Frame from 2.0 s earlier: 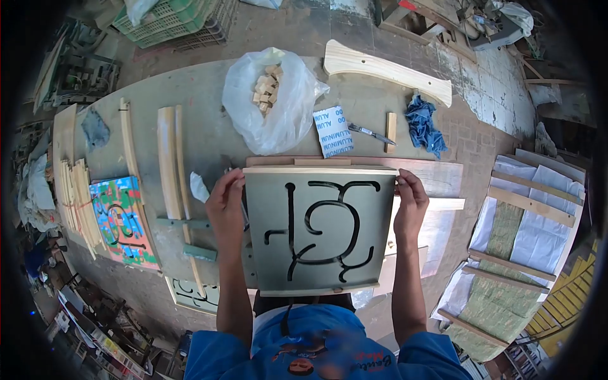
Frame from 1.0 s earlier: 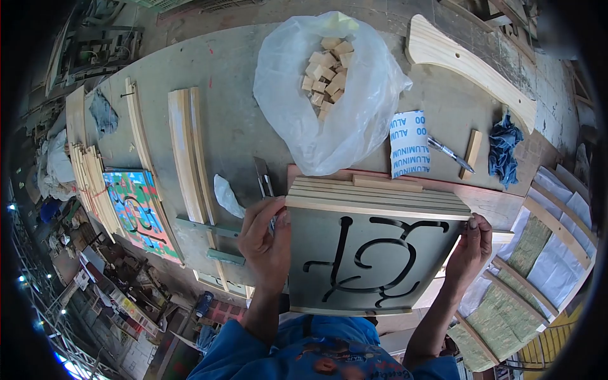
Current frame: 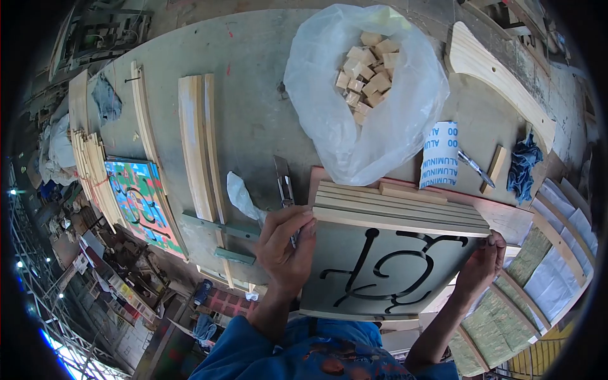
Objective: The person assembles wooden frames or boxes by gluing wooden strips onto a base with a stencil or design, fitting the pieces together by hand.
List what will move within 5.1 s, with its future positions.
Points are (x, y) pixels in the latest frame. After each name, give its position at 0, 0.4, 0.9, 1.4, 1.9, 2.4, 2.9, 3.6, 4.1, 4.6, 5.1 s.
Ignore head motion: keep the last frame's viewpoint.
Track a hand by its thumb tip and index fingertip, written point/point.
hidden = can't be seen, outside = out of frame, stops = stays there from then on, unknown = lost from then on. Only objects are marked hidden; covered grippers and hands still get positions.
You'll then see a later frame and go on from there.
left hand: (310, 222)/(308, 213) (311, 222)/(309, 213) (312, 221)/(309, 211) (305, 218)/(306, 209) (301, 218)/(304, 208) (301, 219)/(302, 208) (304, 218)/(279, 186) (309, 220)/(277, 186) (310, 220)/(292, 194) (309, 218)/(309, 207) (308, 218)/(308, 206)
right hand: (491, 240)/(491, 234) (492, 241)/(492, 234) (492, 240)/(492, 234) (490, 241)/(491, 235) (491, 238)/(492, 233) (491, 237)/(492, 233) (492, 235)/(501, 223) (493, 236)/(498, 223) (492, 236)/(492, 234) stops

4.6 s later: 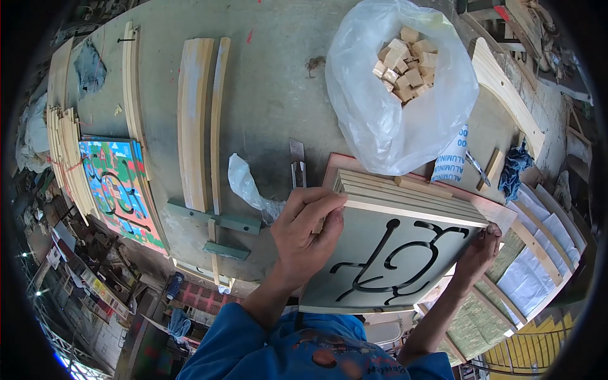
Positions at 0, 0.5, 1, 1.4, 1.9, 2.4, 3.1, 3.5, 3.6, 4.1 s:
wooden frame strip: (418, 213) (418, 212) (419, 206) (434, 204) stops
wooden frame strip: (356, 310) (356, 310) (356, 310) (356, 310) (356, 310) (360, 298) (362, 291) (362, 282) (362, 279) (362, 269)
left hand: (334, 209)/(342, 196) (334, 208)/(341, 195) (320, 212)/(319, 197) (189, 216)/(188, 202) (266, 303)/(267, 296) (293, 317)/(292, 307) (298, 318)/(290, 310) (299, 320)/(290, 312) (299, 319)/(290, 310) (299, 313)/(288, 305)
right hand: (491, 228)/(489, 229) (490, 228)/(489, 227) (493, 231)/(487, 226) (505, 260)/(493, 267) (455, 306)/(453, 298) (424, 309)/(422, 302) (415, 318)/(413, 311) stops

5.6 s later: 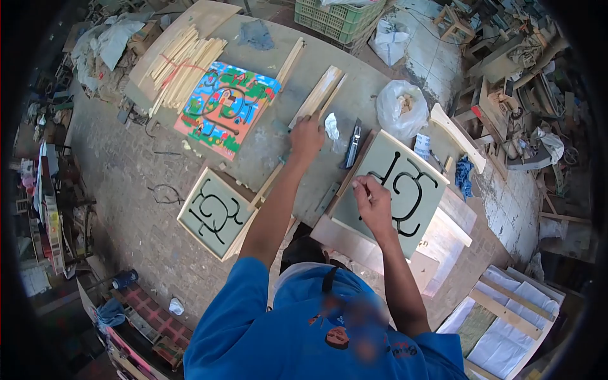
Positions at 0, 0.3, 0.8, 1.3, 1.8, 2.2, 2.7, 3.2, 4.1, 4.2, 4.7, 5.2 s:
thin wooden strip: (332, 97) (335, 93) (388, 92) (471, 233) (471, 270) (421, 281) (332, 228) (259, 222) (394, 209) (411, 225) (430, 256) (425, 256)
small white glue bag: (332, 126) (332, 126) (332, 126) (332, 126) (332, 126) (332, 126) (332, 126) (331, 125) (434, 215) (443, 222) (450, 252) (431, 270)
left hand: (319, 128)/(317, 113) (325, 110)/(327, 98) (367, 122)/(364, 90) (474, 266)/(491, 233) (469, 298)/(485, 273) (436, 279)/(440, 268) (334, 213)/(350, 206) (251, 203)/(258, 186) (412, 207)/(415, 184) (431, 230)/(433, 204) (451, 270)/(456, 246) (446, 272)/(452, 244)
right hand: (357, 185)/(357, 184) (380, 193)/(378, 193) (411, 176)/(405, 170) (482, 245)/(477, 238) (479, 287)/(476, 280) (442, 292)/(434, 290) (443, 259)/(435, 271) (333, 129)/(342, 131) (444, 243)/(438, 235) (457, 256)/(450, 246) (465, 292)/(460, 281) (441, 310)/(435, 303)

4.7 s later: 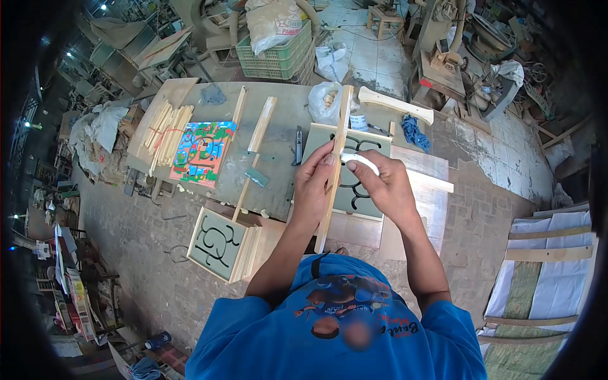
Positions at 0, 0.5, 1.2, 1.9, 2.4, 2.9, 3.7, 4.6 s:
thin wooden strip: (335, 169) (329, 172) (317, 175) (322, 181) (321, 181) (304, 185) (396, 168) (388, 177)
small white glue bag: (360, 161) (351, 187) (340, 221) (349, 193) (360, 207) (420, 203) hidden hidden
left hand: (330, 155)/(336, 142) (323, 157)/(328, 141) (310, 159)/(316, 141) (314, 165)/(323, 148) (311, 165)/(320, 149) (294, 174)/(302, 166) (364, 176)/(368, 163) (366, 196)/(370, 178)
right hand: (353, 165)/(350, 162) (343, 193)/(339, 192) (330, 228)/(325, 226) (336, 201)/(331, 204) (354, 213)/(346, 216) (418, 205)/(424, 201) (395, 172)/(395, 172) (386, 179)/(392, 178)

